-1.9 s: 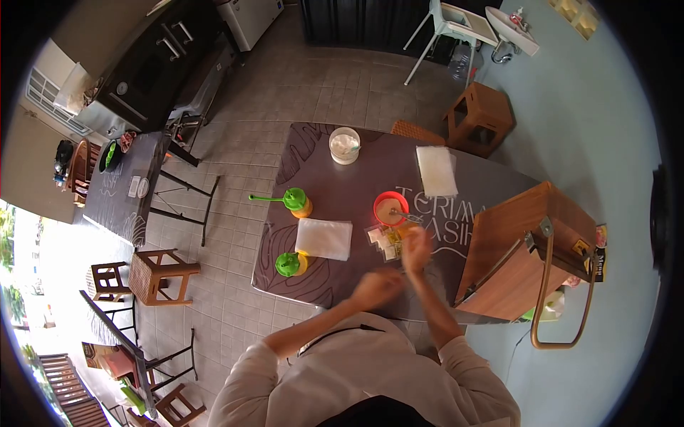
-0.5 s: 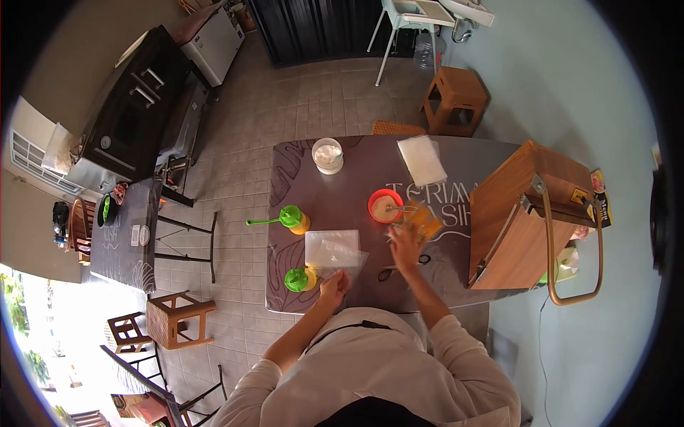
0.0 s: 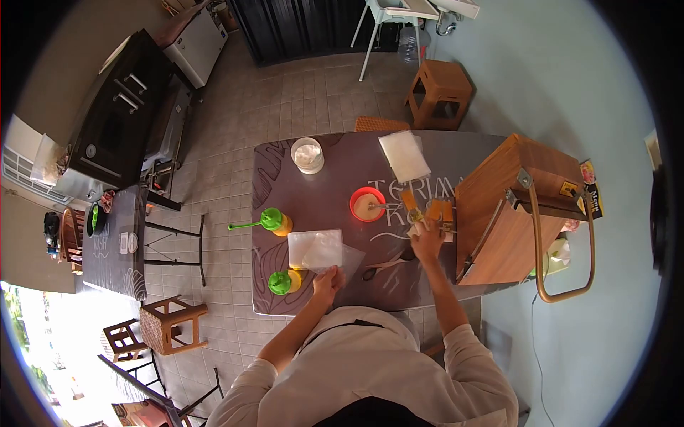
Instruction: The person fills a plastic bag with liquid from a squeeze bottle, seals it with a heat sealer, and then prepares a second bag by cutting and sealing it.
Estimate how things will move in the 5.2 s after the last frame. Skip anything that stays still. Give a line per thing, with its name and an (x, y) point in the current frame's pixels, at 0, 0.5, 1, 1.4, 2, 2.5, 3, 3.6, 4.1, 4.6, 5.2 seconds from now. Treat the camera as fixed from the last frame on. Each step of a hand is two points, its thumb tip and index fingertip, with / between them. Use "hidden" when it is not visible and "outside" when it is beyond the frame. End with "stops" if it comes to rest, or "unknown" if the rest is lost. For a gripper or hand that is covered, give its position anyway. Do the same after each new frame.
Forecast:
clear plastic bag: (338, 259) (339, 261) (332, 273) (325, 303) (313, 296) (327, 314) (328, 325) (327, 325) (331, 324) (335, 323) (339, 317)
left hand: (334, 267)/(336, 267) (333, 265)/(336, 264) (333, 280)/(340, 278) (329, 282)/(329, 261) (302, 281)/(315, 248) (333, 272)/(336, 267) (343, 281)/(345, 271) (341, 279)/(344, 270) (342, 280)/(344, 271) (338, 279)/(345, 274) (340, 280)/(343, 292)
right hand: (415, 239)/(416, 224) (397, 241)/(405, 227) (351, 270)/(348, 268) (348, 274)/(346, 269) (331, 288)/(332, 272) (351, 284)/(351, 283) (354, 275)/(353, 267) (351, 273)/(349, 265) (352, 274)/(351, 265) (355, 273)/(354, 264) (362, 266)/(363, 260)

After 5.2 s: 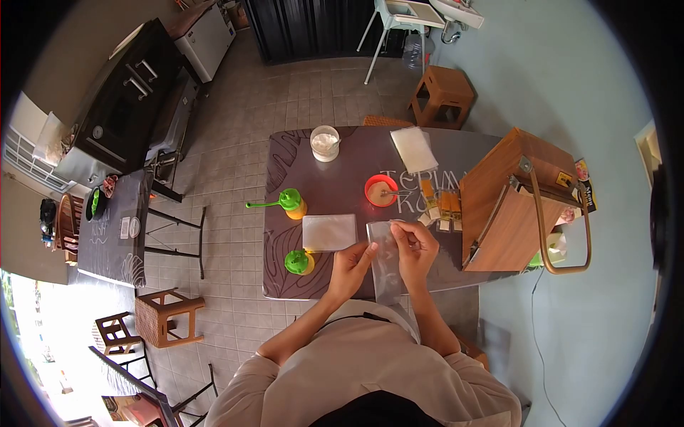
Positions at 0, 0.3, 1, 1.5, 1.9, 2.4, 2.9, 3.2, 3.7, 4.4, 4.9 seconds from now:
clear plastic bag: (386, 263) (386, 258) (389, 242) (385, 242) (392, 240) (395, 240) (397, 238) (394, 233) (396, 225) (394, 219) (391, 215)
left hand: (370, 244)/(371, 259) (375, 248)/(373, 264) (385, 270)/(392, 266) (376, 269)/(383, 265) (371, 271)/(378, 265) (368, 270)/(374, 262) (373, 271)/(377, 259) (374, 266)/(376, 254) (377, 261)/(376, 249) (382, 259)/(377, 244) (375, 254)/(375, 247)
right hand: (394, 227)/(394, 222) (400, 222)/(399, 219) (411, 206)/(411, 202) (414, 207)/(412, 205) (430, 209)/(427, 206) (434, 213)/(431, 211) (430, 210)/(428, 207) (426, 204)/(425, 201) (422, 193)/(420, 188) (415, 183)/(416, 178) (415, 182)/(416, 177)

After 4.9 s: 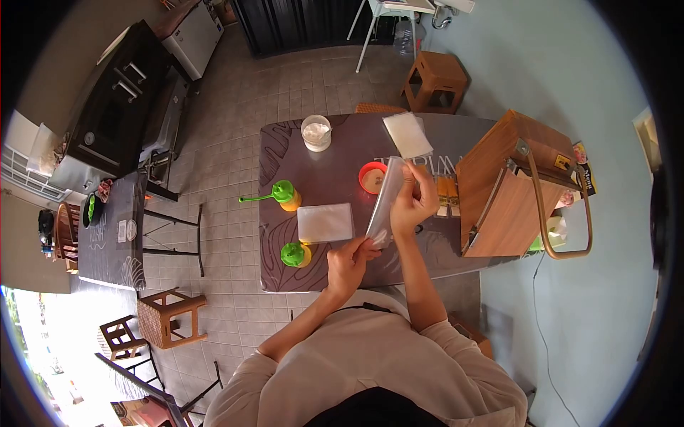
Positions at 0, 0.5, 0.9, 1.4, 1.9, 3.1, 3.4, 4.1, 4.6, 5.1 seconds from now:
clear plastic bag: (385, 203) (374, 212) (369, 216) (364, 224) (363, 236) (373, 212) (376, 216) (380, 217) (382, 234) (380, 240)
left hand: (371, 243)/(370, 236) (369, 237)/(364, 230) (366, 228)/(367, 225) (355, 209)/(356, 198) (348, 192)/(350, 194) (364, 215)/(366, 212) (360, 221)/(362, 216) (362, 223)/(364, 217) (367, 235)/(368, 228) (367, 242)/(368, 234)
right hand: (408, 167)/(409, 162) (393, 179)/(392, 172) (386, 184)/(385, 177) (379, 195)/(376, 186) (378, 201)/(377, 193) (377, 211)/(381, 195) (373, 205)/(374, 207) (379, 206)/(377, 207) (381, 204)/(382, 198) (383, 205)/(383, 200)

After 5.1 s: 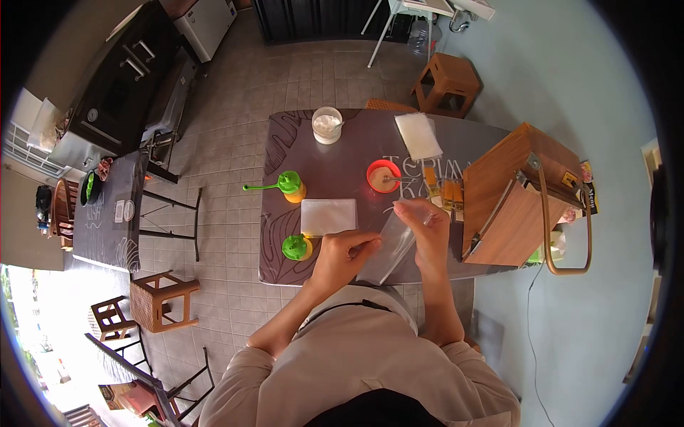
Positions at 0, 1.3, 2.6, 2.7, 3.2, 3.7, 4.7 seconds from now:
clear plastic bag: (391, 242) (381, 228) (331, 190) (331, 190) (332, 188) (334, 187) (344, 189)
black-handled scissors: hidden hidden (397, 236) (396, 237) (381, 266) (387, 257) (389, 247)
left hand: (377, 244)/(379, 235) (363, 234)/(364, 228) (323, 196)/(325, 194) (322, 197)/(325, 194) (324, 197)/(326, 194) (326, 195)/(327, 193) (336, 194)/(339, 192)
right hand: (397, 207)/(397, 202) (392, 205)/(389, 194) (385, 252)/(408, 236) (391, 258)/(409, 241) (397, 285)/(383, 271) (408, 283)/(381, 261) (413, 263)/(380, 256)

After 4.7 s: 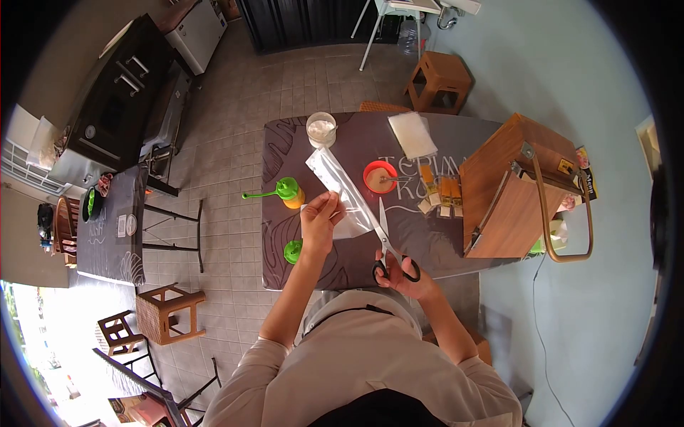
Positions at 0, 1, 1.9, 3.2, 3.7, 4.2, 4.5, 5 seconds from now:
clear plastic bag: (340, 191) (341, 191) (321, 198) (393, 223) (394, 227) (392, 230) (393, 230) (398, 231)
black-handled scissors: (387, 246) (380, 260) (370, 279) (447, 198) (449, 202) (446, 203) (448, 203) (456, 205)
left hand: (332, 196)/(336, 195) (339, 196)/(340, 196) (320, 197)/(324, 198) (372, 227)/(373, 222) (371, 231)/(372, 225) (371, 235)/(371, 230) (373, 237)/(372, 232) (375, 239)/(374, 233)
right hand: (412, 259)/(379, 255) (374, 286)/(375, 265) (373, 304)/(375, 281) (400, 206)/(426, 195) (400, 209)/(429, 197) (398, 211)/(428, 198) (399, 211)/(428, 198) (404, 213)/(436, 199)

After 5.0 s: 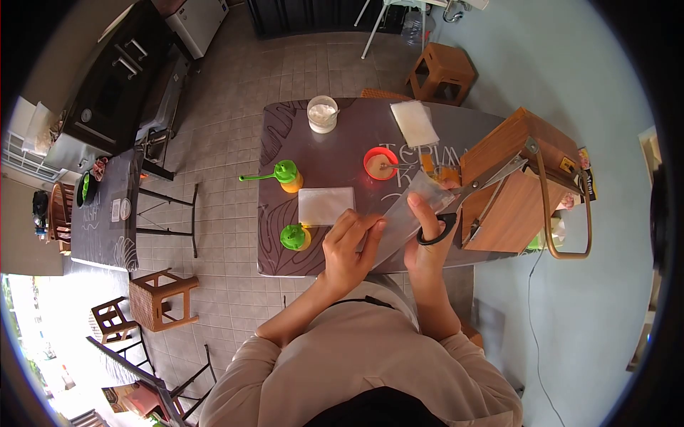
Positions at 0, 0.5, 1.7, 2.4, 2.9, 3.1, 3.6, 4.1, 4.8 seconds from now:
clear plastic bag: (404, 216) (401, 217) (397, 224) (382, 212) (306, 139) (316, 142) (322, 144) (334, 151) (328, 153)
black-handled scissors: (465, 191) (462, 191) (457, 194) (431, 170) (361, 259) (364, 249) (365, 248) (369, 239) (374, 237)
left hand: (379, 223)/(379, 218) (378, 223)/(377, 218) (377, 228)/(377, 224) (362, 210)/(363, 208) (293, 145)/(302, 143) (300, 144)/(311, 142) (306, 147)/(317, 145) (317, 154)/(328, 153) (313, 157)/(328, 158)
right hand: (412, 197)/(444, 185) (411, 198)/(435, 180) (402, 201)/(434, 189) (388, 189)/(411, 171) (355, 295)/(353, 272) (355, 285)/(355, 263) (359, 285)/(356, 264) (365, 274)/(355, 255) (405, 275)/(364, 258)

